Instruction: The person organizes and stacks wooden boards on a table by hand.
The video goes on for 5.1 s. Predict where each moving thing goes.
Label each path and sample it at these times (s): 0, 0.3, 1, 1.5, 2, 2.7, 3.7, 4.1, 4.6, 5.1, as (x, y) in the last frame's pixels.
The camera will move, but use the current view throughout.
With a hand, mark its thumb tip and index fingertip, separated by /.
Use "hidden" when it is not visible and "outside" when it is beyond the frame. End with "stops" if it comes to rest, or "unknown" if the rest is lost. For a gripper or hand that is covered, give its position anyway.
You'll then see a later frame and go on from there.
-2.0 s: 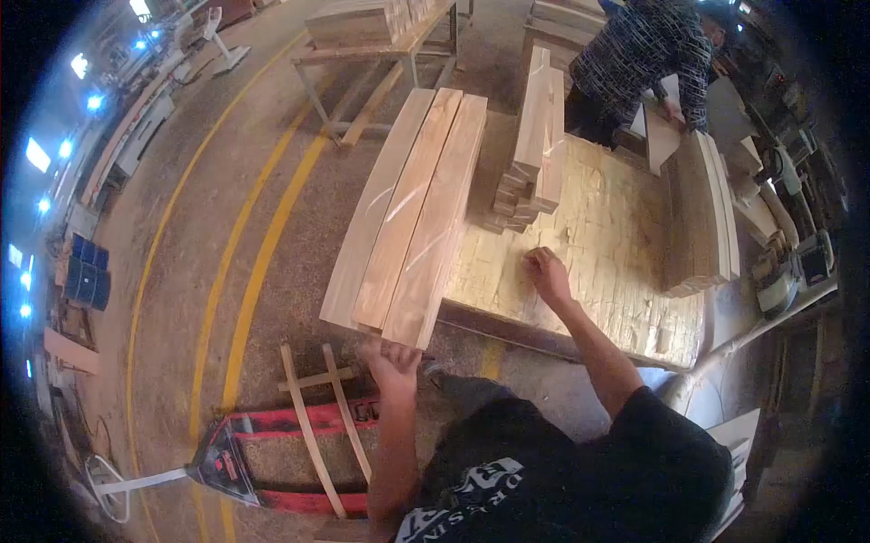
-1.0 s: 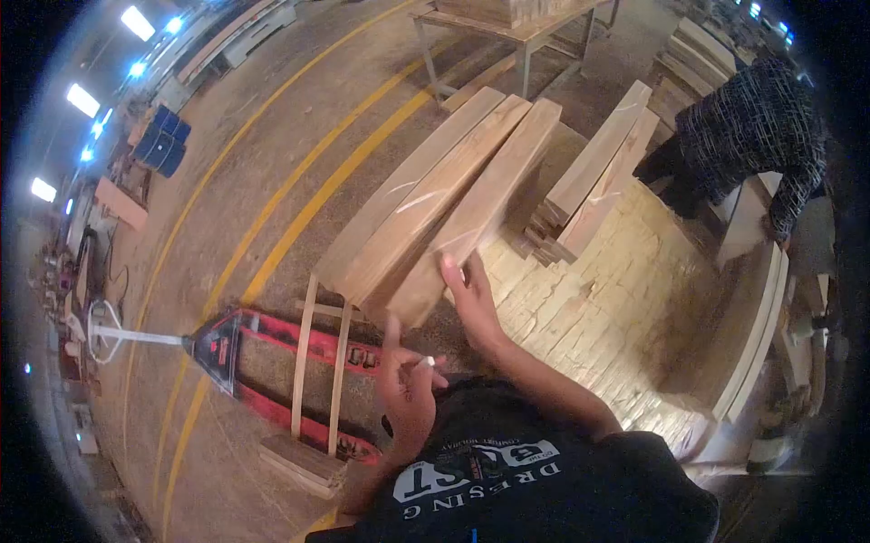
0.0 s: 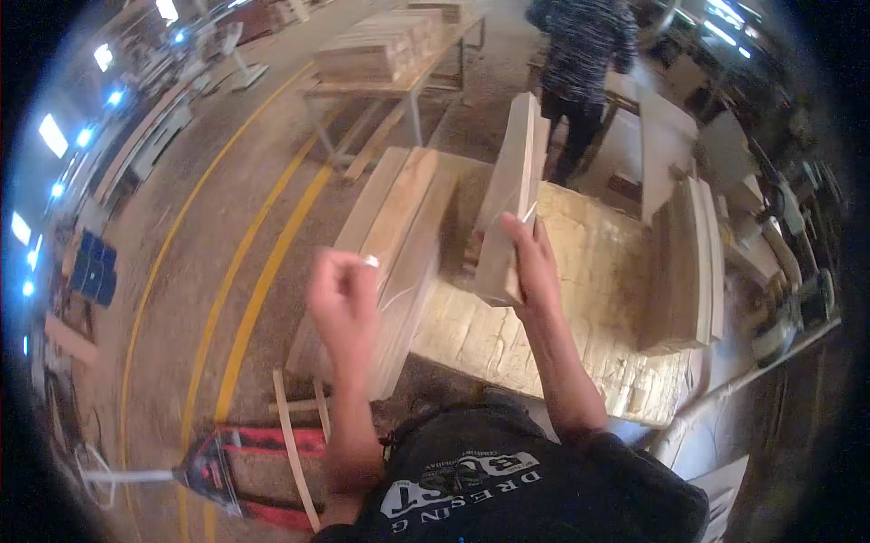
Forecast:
white chalk piece: (371, 261) (452, 208) hidden hidden hidden (369, 420) (417, 376) (439, 355) (382, 413) (456, 404)
bundle of wooden boards: (478, 244) (478, 244) (543, 149) (639, 196) (688, 234) (642, 211) (642, 211) (642, 211) (642, 211) hidden
curved wooden board: (510, 197) (537, 181) (517, 192) (596, 245) (672, 263) hidden hidden hidden hidden hidden
curved wooden board: (419, 265) (419, 265) (419, 265) (419, 265) (419, 265) (419, 265) (498, 252) (515, 229) (511, 220) (499, 217)
curved wooden board: hidden hidden hidden hidden hidden hidden (412, 287) (412, 287) (412, 287) (443, 264)
left hand: (361, 261)/(359, 271) (447, 205)/(453, 205) (506, 192)/(514, 209) (585, 230)/(588, 247) (633, 239)/(636, 253) (368, 420)/(359, 410) (497, 334)/(493, 335) (436, 354)/(430, 356) (379, 417)/(378, 419) (446, 401)/(443, 399)
right hand: (510, 215)/(510, 208) (526, 201)/(550, 188) (546, 202)/(529, 201) (621, 261)/(601, 260) (594, 366)/(587, 362) (426, 311)/(426, 297) (508, 257)/(488, 269) (528, 245)/(508, 250) (519, 266)/(497, 269) (431, 305)/(438, 303)

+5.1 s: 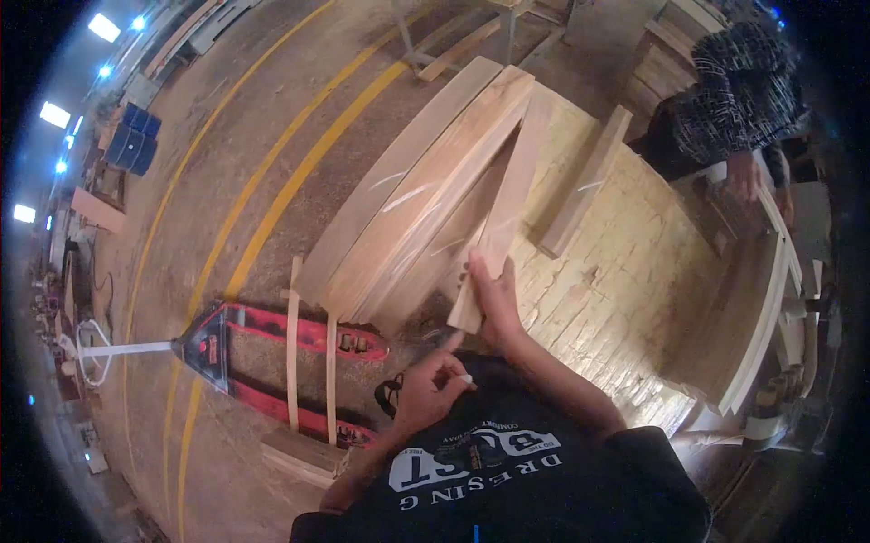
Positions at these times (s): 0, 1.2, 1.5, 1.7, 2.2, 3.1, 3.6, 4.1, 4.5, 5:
white chalk piece: (468, 379) (540, 310) (548, 281) (442, 350) (481, 370) (516, 317) (522, 305) (403, 343) (423, 357) (450, 337)
curved wooden board: (506, 210) (600, 206) (594, 174) (594, 174) (594, 174) hidden hidden hidden hidden hidden
curved wooden board: (442, 251) (442, 251) (442, 251) (442, 251) (522, 208) (598, 193) (604, 162) stops
curved wooden board: hidden hidden hidden hidden hidden (467, 232) (467, 232) (464, 243) (499, 234) (530, 206)
left hand: (458, 372)/(456, 369) (539, 301)/(535, 306) (545, 276)/(544, 276) (439, 351)/(442, 341) (481, 366)/(476, 364) (512, 306)/(518, 307) (518, 294)/(518, 301) (400, 340)/(402, 344) (426, 350)/(421, 352) (456, 335)/(451, 332)
right hand: (477, 255)/(485, 250) (603, 231)/(573, 230) (633, 218)/(643, 212) (538, 263)/(535, 248) (504, 229)/(492, 227) (601, 232)/(561, 236) (631, 225)/(638, 208) (444, 299)/(445, 280) (532, 262)/(476, 252) (579, 219)/(501, 201)

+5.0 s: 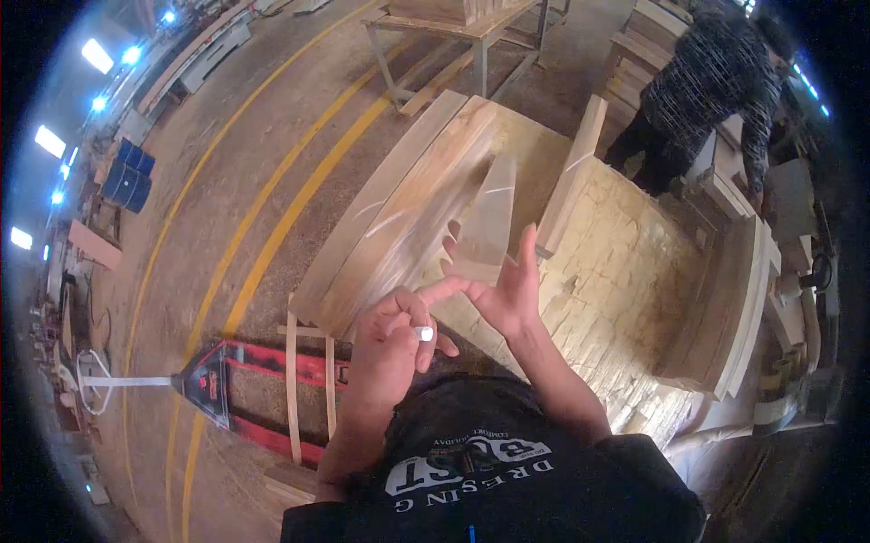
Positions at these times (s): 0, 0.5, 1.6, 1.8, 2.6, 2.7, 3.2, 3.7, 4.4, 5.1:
white chalk piece: (424, 333) (404, 238) (399, 373) (454, 387) (462, 237) (386, 209) (405, 363) (414, 365) (485, 289) (415, 360)
curved wooden board: (489, 217) (499, 225) (568, 177) (568, 177) (568, 177) (568, 177) (568, 177) hidden hidden hidden
curved wooden board: (401, 210) (401, 210) (401, 210) (454, 196) (509, 221) (523, 218) (596, 192) (584, 195) (584, 195) hidden
curved wooden board: hidden hidden hidden (382, 242) (382, 242) (382, 242) (382, 242) (424, 216) (499, 206) (602, 178)
left hand: (430, 331)/(424, 328) (415, 267)/(406, 262) (393, 374)/(387, 372) (441, 379)/(438, 377) (457, 251)/(450, 252) (387, 215)/(378, 218) (401, 372)/(401, 373) (402, 364)/(401, 363) (483, 288)/(471, 283) (412, 356)/(409, 358)
right hand: (538, 225)/(468, 218) (510, 212)/(486, 227) (433, 256)/(434, 242) (457, 233)/(444, 222) (524, 201)/(499, 205) (532, 216)/(512, 222) (586, 216)/(600, 208) (440, 259)/(445, 243) (513, 191)/(494, 196) (581, 223)/(605, 215)

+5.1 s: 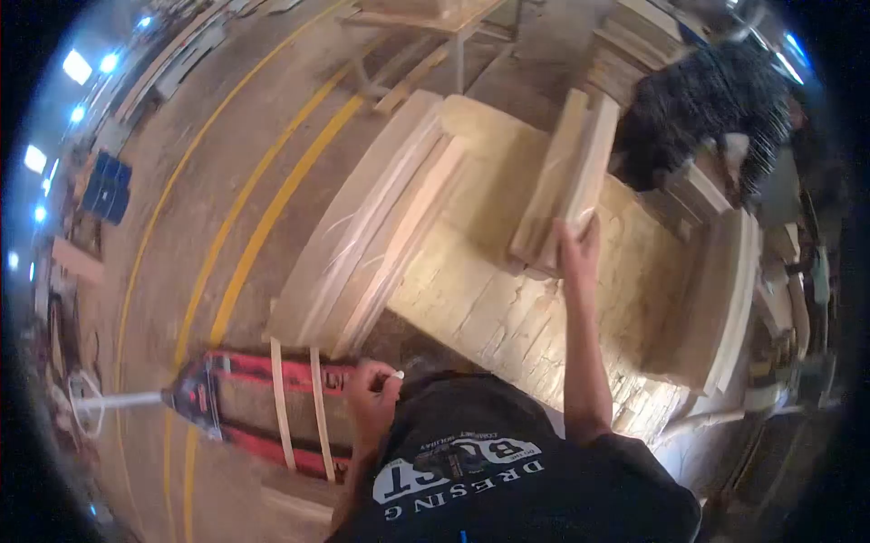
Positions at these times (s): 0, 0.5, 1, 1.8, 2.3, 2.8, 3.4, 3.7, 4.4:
white chalk piece: (398, 375) (387, 367) (425, 371) (419, 264) (392, 352) (342, 359) (440, 362) (469, 339) (431, 344)
curved wooden board: (585, 179) (548, 177) (548, 177) (548, 177) (548, 177) (548, 177) hidden hidden hidden
curved wooden board: (397, 238) (402, 241) (493, 222) (470, 217) (586, 175) (576, 182) stops
curved wooden board: hidden hidden (394, 249) (394, 249) (394, 249) (394, 249) (457, 232) (468, 243) (515, 209)
left hand: (395, 371)/(392, 373) (380, 370)/(377, 369) (425, 370)/(422, 366) (421, 272)/(410, 272) (391, 351)/(386, 352) (340, 361)/(340, 362) (440, 362)/(434, 359) (467, 343)/(457, 336) (426, 330)/(430, 329)
right hand: (564, 226)/(588, 215) (410, 288)/(414, 273) (511, 257)/(476, 245) (468, 229)/(457, 228) (559, 232)/(580, 213) (444, 299)/(454, 265) (483, 233)/(448, 240) (499, 236)/(456, 235) (507, 247)/(476, 257)

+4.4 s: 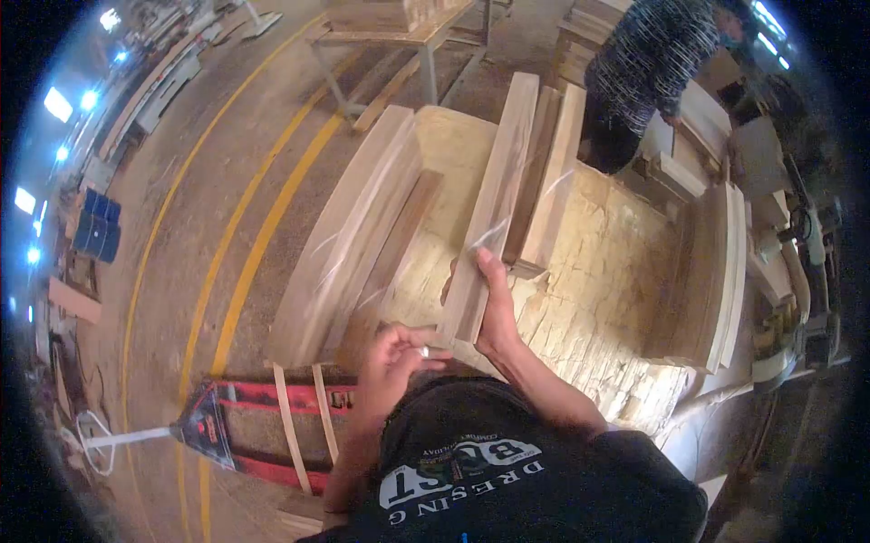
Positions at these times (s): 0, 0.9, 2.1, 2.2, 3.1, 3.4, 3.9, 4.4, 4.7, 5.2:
white chalk piece: (423, 352) (351, 376) (407, 270) (365, 265) (406, 327) (441, 318) (412, 330) (380, 357) (270, 372) (411, 373)
curved wooden board: (489, 210) (519, 167) (519, 167) (519, 167) hidden hidden hidden hidden hidden hidden
curved wooden board: (389, 265) (389, 265) (456, 223) (463, 215) (540, 161) (543, 163) (538, 153) (524, 146) stops
curved wooden board: (333, 224) (333, 224) (333, 224) (333, 224) (333, 224) (333, 224) (333, 224) (333, 224) (333, 224) (408, 204)
left hand: (417, 339)/(421, 337) (347, 374)/(349, 375) (401, 277)/(394, 275) (358, 275)/(353, 273) (403, 326)/(398, 320) (436, 318)/(433, 313) (409, 328)/(408, 326) (379, 356)/(377, 352) (271, 375)/(265, 375) (406, 371)/(400, 364)
right hand: (487, 249)/(459, 262) (411, 317)/(406, 318) (454, 217)/(435, 228) (459, 233)/(444, 239) (442, 311)/(445, 288) (531, 156)/(555, 148) (523, 148)/(539, 113) (497, 149)/(503, 113) (429, 195)/(434, 144) (431, 241)/(413, 225)

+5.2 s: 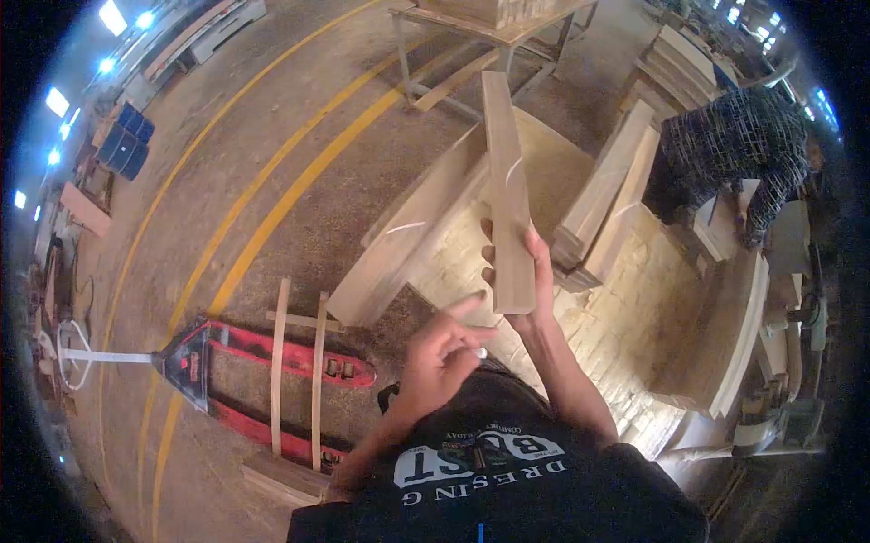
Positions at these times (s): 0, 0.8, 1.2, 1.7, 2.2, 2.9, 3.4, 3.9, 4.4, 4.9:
white chalk piece: (480, 353) (315, 240) (381, 321) (528, 193) hidden hidden hidden (390, 332) (478, 333) (556, 300)
curved wooden board: (605, 174) (605, 174) (605, 174) (605, 174) (608, 176) (714, 298) (701, 302) stops
curved wooden board: (508, 190) (566, 175) (649, 198) (627, 198) (622, 200) (731, 320) (725, 309) stops
curved wooden board: (405, 233) (405, 233) (405, 233) (405, 233) (405, 233) (405, 233) (405, 233) (398, 248) (558, 248) (565, 255)
left hand: (473, 351)/(472, 342) (318, 245)/(310, 250) (377, 323)/(373, 325) (526, 186)/(533, 192) (565, 201)/(569, 207) (675, 295)/(675, 300) (609, 294)/(608, 296) (378, 339)/(381, 332) (476, 337)/(473, 332) (547, 308)/(544, 305)
right hand: (532, 231)/(507, 212) (574, 199)/(571, 183) (633, 222)/(650, 208) (636, 225)/(618, 218) (640, 236)/(621, 228) (721, 392)/(707, 381) (633, 343)/(630, 326) (431, 266)/(434, 252) (567, 244)/(543, 240) (586, 243)/(559, 247)

